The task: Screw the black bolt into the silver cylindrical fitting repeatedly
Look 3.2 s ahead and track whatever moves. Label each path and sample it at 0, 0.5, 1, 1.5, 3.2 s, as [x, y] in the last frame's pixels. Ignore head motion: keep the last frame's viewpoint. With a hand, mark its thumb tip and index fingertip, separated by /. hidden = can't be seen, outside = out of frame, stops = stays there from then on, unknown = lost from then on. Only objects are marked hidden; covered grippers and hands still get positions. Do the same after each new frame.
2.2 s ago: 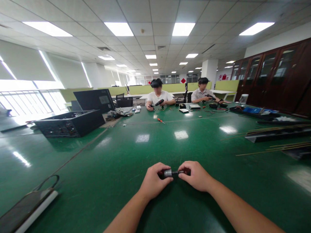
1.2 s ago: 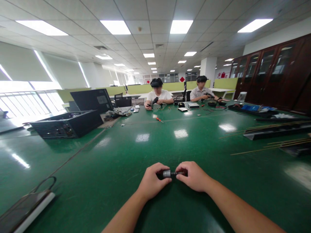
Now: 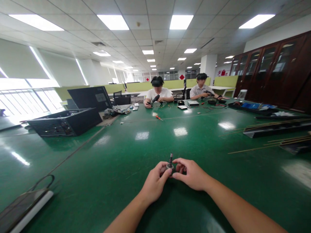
left hand: [172, 169]/[174, 167] [172, 172]/[172, 169] [169, 175]/[171, 167] [167, 173]/[168, 166] [164, 220]/[167, 203]
right hand: [173, 176]/[171, 165] [176, 169]/[174, 154] [174, 171]/[174, 171] [176, 171]/[176, 170] [161, 216]/[159, 213]

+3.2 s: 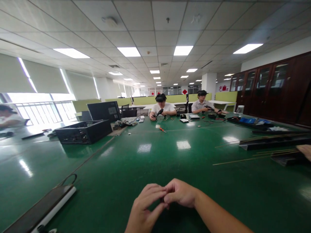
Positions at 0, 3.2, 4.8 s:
silver cylindrical fitting with black bolt: hidden [149, 168] [165, 171]
left hand: [167, 204]/[169, 191] [151, 174]/[149, 164] unknown
right hand: [164, 202]/[163, 202] [171, 181]/[168, 166] [169, 175]/[168, 177]

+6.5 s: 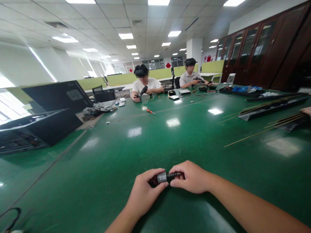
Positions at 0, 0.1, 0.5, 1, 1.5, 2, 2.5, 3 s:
silver cylindrical fitting with black bolt: [163, 177] [163, 178] [163, 178] [162, 178] [162, 178] [160, 177] [158, 176] [153, 174]
left hand: [166, 184]/[166, 173] [166, 184]/[166, 173] [166, 184]/[166, 173] [165, 184]/[165, 173] [165, 184]/[165, 173] [164, 183]/[163, 171] [161, 181]/[161, 170] [156, 178]/[159, 166]
right hand: [172, 186]/[171, 182] [172, 186]/[171, 183] [173, 184]/[171, 182] [175, 182]/[173, 180] [174, 182]/[174, 180] [175, 179]/[174, 178] [175, 175]/[173, 175] [173, 172]/[174, 173]

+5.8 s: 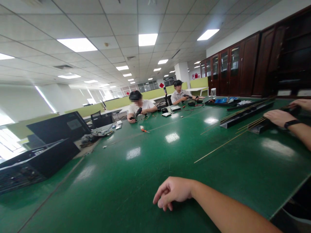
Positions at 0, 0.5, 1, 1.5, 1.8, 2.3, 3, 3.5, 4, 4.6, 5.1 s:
silver cylindrical fitting with black bolt: hidden [120, 206] [157, 185] stops
right hand: [159, 211]/[154, 206] [158, 201]/[153, 191] [174, 185]/[162, 175] [165, 187]/[162, 184] [165, 187]/[163, 185] [166, 188]/[163, 185] [166, 187]/[165, 185] [166, 186]/[166, 184] stops

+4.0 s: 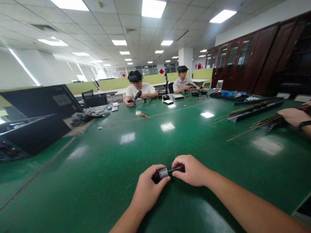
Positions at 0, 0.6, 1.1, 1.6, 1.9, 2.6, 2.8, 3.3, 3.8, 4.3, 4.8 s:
right hand: [174, 174]/[174, 171] [175, 173]/[174, 171] [175, 174]/[174, 171] [174, 176]/[173, 174] [174, 177]/[173, 175] [174, 178]/[172, 175] [174, 178]/[172, 176] [174, 179]/[172, 176] stops

